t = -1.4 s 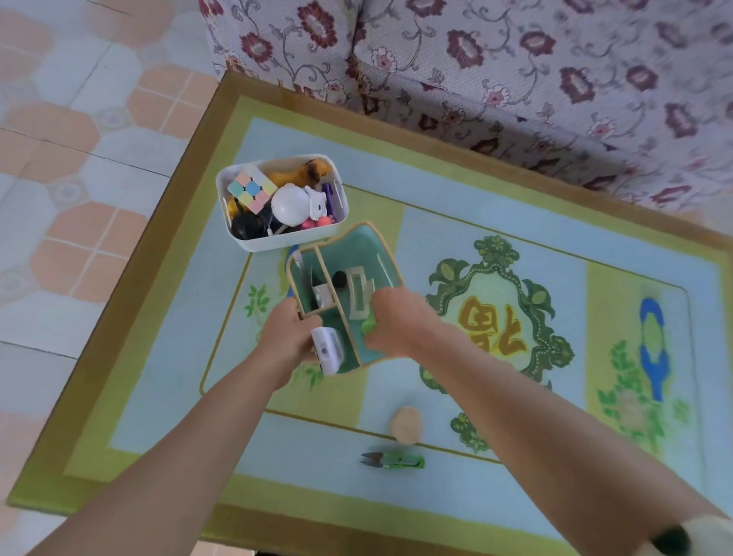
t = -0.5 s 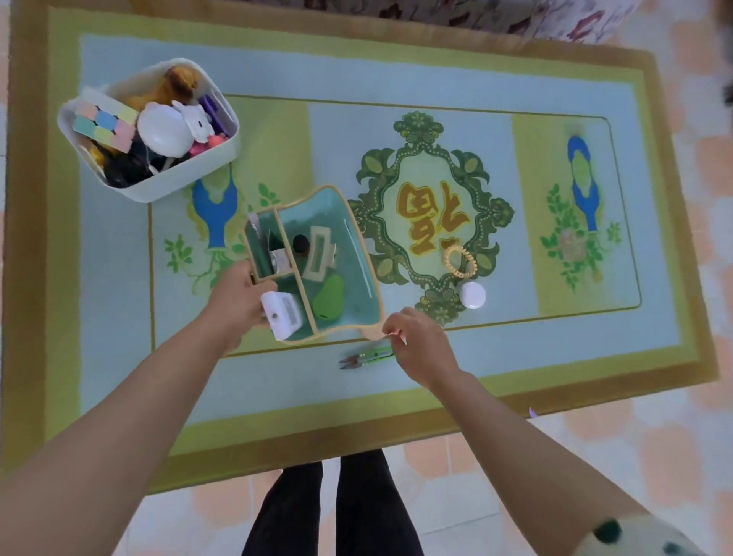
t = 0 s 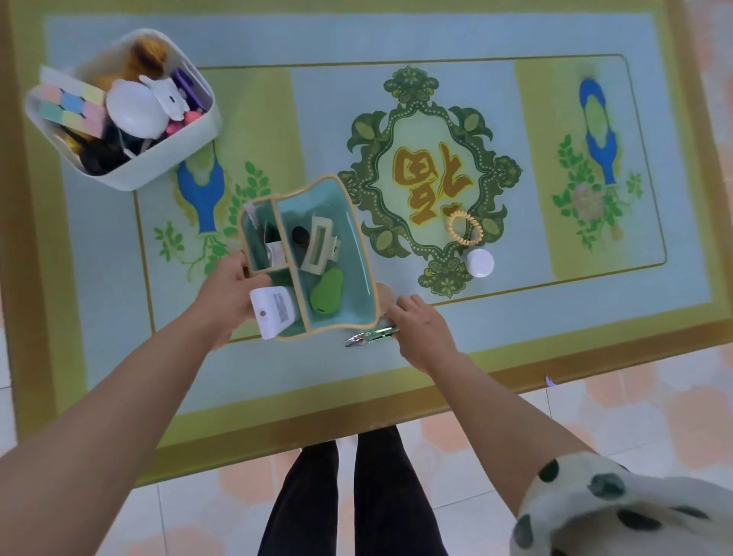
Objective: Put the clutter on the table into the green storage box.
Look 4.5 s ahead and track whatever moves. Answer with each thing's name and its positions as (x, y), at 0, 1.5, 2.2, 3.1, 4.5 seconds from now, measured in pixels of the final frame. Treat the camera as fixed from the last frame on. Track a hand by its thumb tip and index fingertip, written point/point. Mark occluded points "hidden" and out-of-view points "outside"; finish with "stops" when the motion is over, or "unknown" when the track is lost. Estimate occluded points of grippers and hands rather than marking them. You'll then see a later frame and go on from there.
green divided storage box: (309, 259) (297, 263) (309, 255) (364, 227) (407, 200)
green thread snips: (373, 336) (368, 256) stops
round beige puff: (384, 298) (384, 298) (398, 258) hidden (425, 244)
yellow spiral hair tie: (464, 228) (464, 228) (464, 228) (464, 228) (487, 178)
left hand: (266, 283)/(278, 275) (250, 292)/(270, 278) (260, 285)/(280, 272) (324, 253)/(338, 241) (373, 213)/(381, 206)
right hand: (406, 338)/(397, 325) (391, 236)/(385, 234) (389, 272)/(399, 239) (406, 259)/(397, 248) (505, 187)/(504, 185)

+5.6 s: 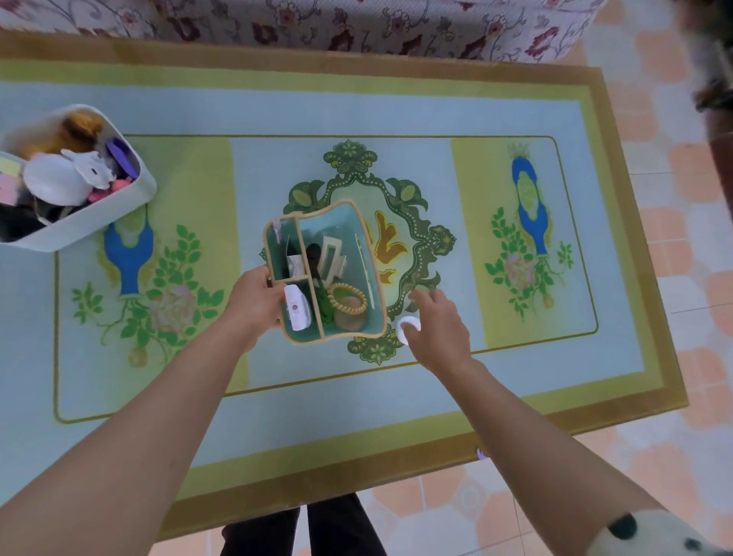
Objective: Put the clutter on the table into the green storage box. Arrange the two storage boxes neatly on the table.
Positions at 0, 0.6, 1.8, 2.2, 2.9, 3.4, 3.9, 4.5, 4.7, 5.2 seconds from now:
green divided storage box: (326, 274) (326, 273) (328, 278) (331, 278) (210, 298) outside outside outside outside outside
small round white jar: (409, 330) (404, 320) (336, 241) outside stops
left hand: (292, 286)/(301, 279) (292, 286)/(301, 277) (287, 285)/(299, 271) (286, 287)/(299, 271) (131, 320)/(135, 326) outside outside outside outside outside
right hand: (408, 320)/(412, 297) (399, 325)/(407, 306) (333, 231)/(327, 219) (370, 273)/(369, 270) (252, 298)/(253, 305) outside outside outside outside (42, 247)/(21, 255)

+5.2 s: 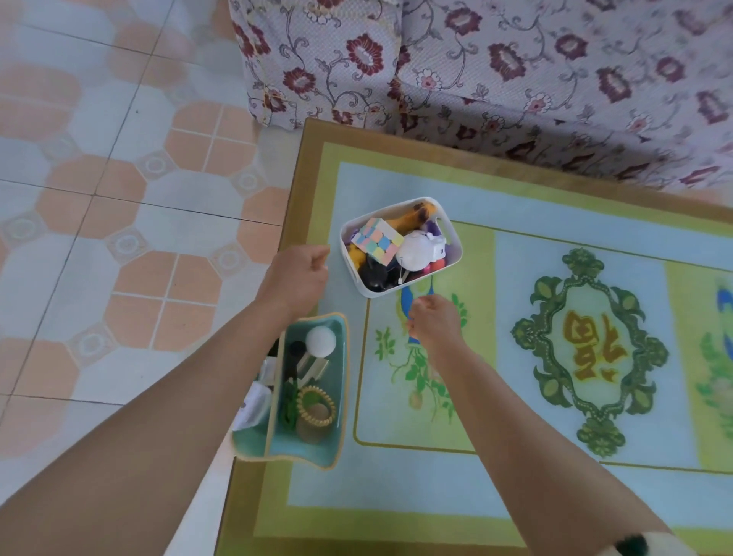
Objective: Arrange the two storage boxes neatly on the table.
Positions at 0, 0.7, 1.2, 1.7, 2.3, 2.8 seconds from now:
white storage box of toys: (401, 246) (398, 244) (334, 242) (305, 258) stops
left hand: (327, 266)/(336, 263) (343, 243)/(348, 245) (278, 271)/(281, 277) (255, 295)/(258, 304) (265, 267)/(274, 287) (265, 270)/(267, 298)
right hand: (416, 306)/(407, 310) (414, 285)/(406, 269) (377, 262)/(366, 263) (346, 264)/(340, 268) (349, 273)/(341, 279) (346, 278)/(344, 291)

